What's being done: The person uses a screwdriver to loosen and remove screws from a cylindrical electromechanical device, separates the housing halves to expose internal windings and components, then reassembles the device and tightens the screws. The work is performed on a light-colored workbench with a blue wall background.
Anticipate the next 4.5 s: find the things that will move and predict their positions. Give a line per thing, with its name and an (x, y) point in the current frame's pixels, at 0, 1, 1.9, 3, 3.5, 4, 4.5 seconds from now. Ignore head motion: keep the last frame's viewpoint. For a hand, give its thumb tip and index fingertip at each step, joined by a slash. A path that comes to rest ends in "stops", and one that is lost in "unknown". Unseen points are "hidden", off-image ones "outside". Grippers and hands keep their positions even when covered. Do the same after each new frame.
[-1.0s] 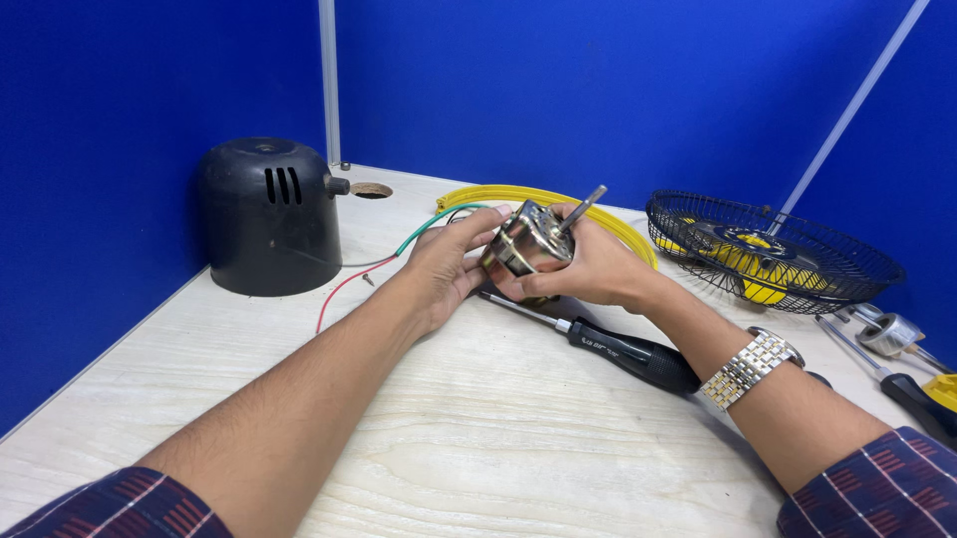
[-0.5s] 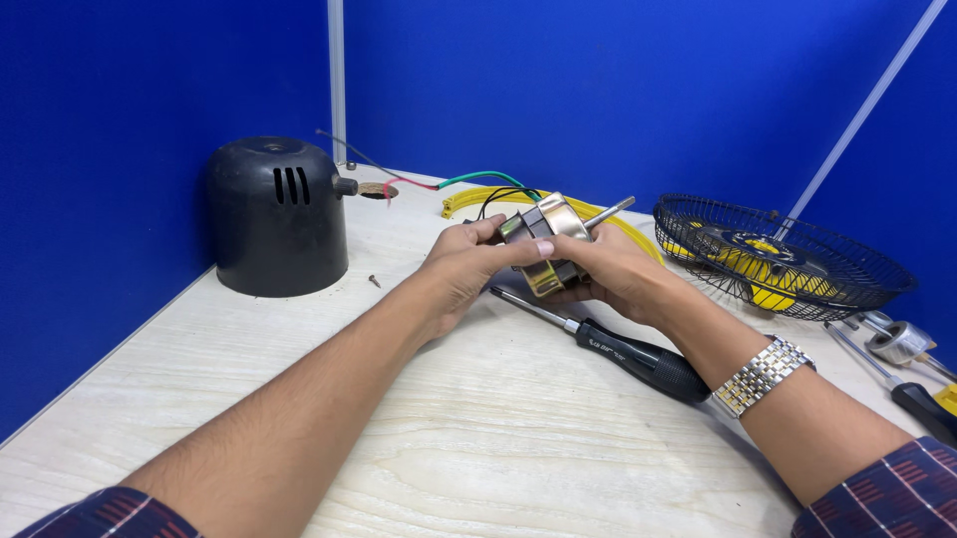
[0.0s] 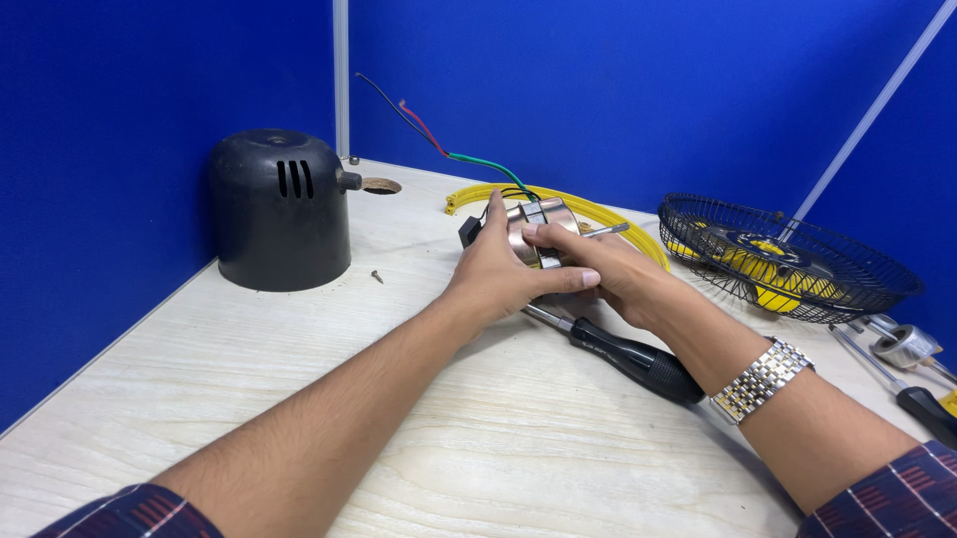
motor housing screw: hidden hidden hidden hidden (645, 283) (572, 217) hidden
left hand: (596, 282)/(494, 197) (558, 269)/(512, 202) (546, 268)/(492, 215) (553, 255)/(481, 192) (603, 248)/(598, 239) (568, 224)/(567, 217) (568, 238)/(567, 237)
right hand: (538, 232)/(534, 254) (564, 214)/(543, 272) (555, 249)/(535, 279) (682, 356)/(689, 355) (650, 296)/(646, 280) (584, 218)/(579, 208) (582, 232)/(570, 231)

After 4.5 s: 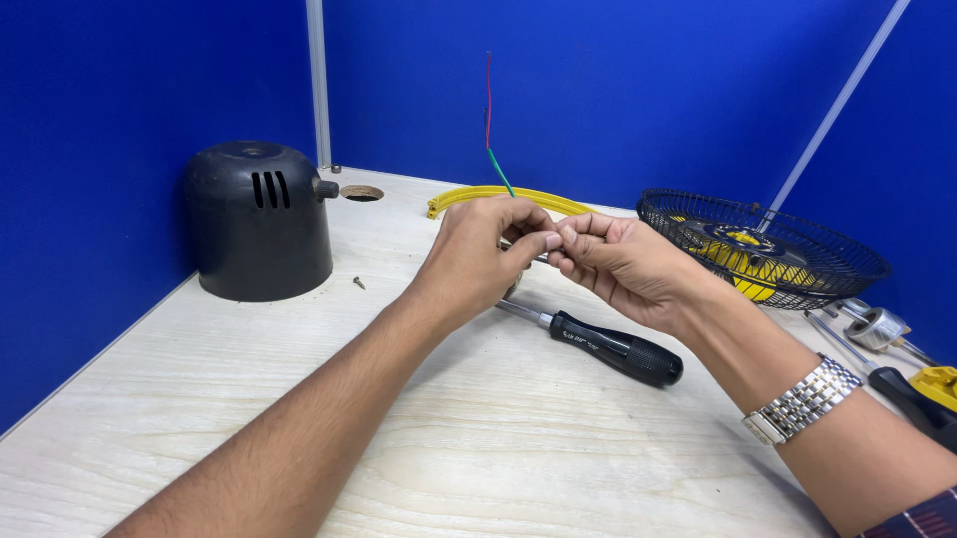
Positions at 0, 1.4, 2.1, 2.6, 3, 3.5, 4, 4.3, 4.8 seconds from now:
metal fan motor with wires: (505, 244) (493, 248) (491, 248) (494, 247) (491, 238) (491, 229) (504, 237) (486, 233) (475, 230)
black-handled screwdriver: (592, 339) (592, 339) (592, 339) (592, 339) (592, 339) (592, 339) (592, 339) (604, 322) (603, 288)
motor housing screw: hidden (510, 237) (509, 227) (515, 232) (512, 228) hidden hidden hidden (470, 221)
left hand: (547, 236)/(546, 235) (476, 225)/(473, 227) (476, 226)/(474, 231) (480, 228)/(483, 231) (502, 245)/(477, 231) (533, 246)/(478, 222) (522, 251)/(477, 221) (495, 244)/(453, 216) (488, 242)/(445, 217)
right hand: (560, 229)/(549, 229) (519, 242)/(514, 228) (515, 229)/(520, 217) (524, 231)/(523, 222) (520, 229)/(523, 215) (530, 213)/(526, 195) (577, 320)/(592, 295) (579, 332)/(588, 320) (580, 289)/(581, 281)

